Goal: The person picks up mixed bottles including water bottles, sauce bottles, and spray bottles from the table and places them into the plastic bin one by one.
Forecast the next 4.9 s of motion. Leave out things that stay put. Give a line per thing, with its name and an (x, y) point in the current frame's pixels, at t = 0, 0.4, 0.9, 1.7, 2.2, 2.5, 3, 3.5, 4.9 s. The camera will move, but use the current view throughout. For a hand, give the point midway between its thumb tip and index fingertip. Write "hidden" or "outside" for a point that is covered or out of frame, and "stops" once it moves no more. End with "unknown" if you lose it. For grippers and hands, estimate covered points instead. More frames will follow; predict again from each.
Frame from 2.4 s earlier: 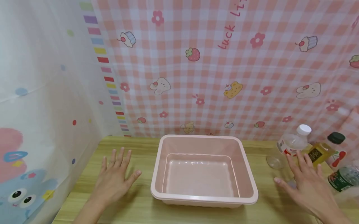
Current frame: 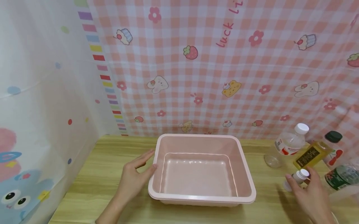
small purple bottle with white cap: (296, 180) (296, 180) (296, 177) (297, 171) (290, 166) (283, 160) (270, 145) (252, 137) (203, 126)
right hand: (289, 168) (293, 169) (295, 167) (298, 160) (292, 154) (283, 147) (269, 133) (249, 127) (199, 115)

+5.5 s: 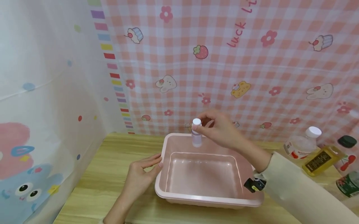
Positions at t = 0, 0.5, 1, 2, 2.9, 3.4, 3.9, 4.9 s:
small purple bottle with white cap: (197, 133) (189, 143) (184, 150) (183, 159) stops
right hand: (192, 126) (185, 137) (181, 145) (181, 153) (185, 128) (208, 123) (232, 125) (301, 120)

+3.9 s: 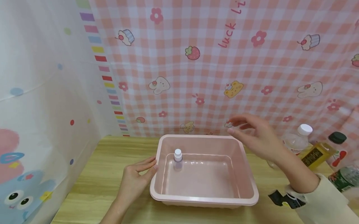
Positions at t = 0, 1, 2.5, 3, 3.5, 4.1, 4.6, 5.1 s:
clear water bottle with red and white label: (292, 144) (292, 144) (289, 145) (290, 139) (288, 134) (284, 133) (273, 128) (243, 131)
right hand: (225, 125) (292, 118) (296, 130) (299, 124) (300, 118) (295, 118) (287, 110) (251, 116)

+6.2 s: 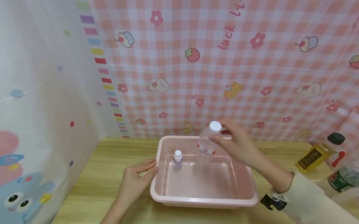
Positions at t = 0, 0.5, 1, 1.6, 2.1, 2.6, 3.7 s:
clear water bottle with red and white label: (208, 144) (202, 153) (201, 156) stops
right hand: (208, 132) (201, 139) (200, 141) (202, 139) (220, 133) (256, 137) unknown

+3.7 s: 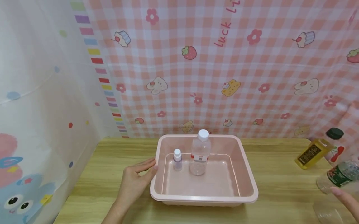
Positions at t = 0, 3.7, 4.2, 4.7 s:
large clear bottle with green neck label: (339, 208) hidden hidden (300, 146)

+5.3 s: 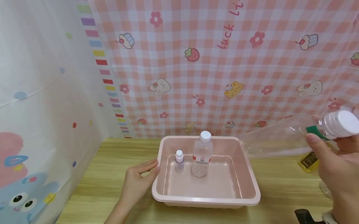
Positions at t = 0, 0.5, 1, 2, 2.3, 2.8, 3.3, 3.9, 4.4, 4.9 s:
large clear bottle with green neck label: (289, 138) (272, 137) (256, 140) (232, 154) (228, 156) (226, 157) stops
right hand: (317, 118) (287, 125) (270, 127) (240, 132) (232, 135) (226, 137) (224, 138) (236, 136) (254, 141) (279, 147)

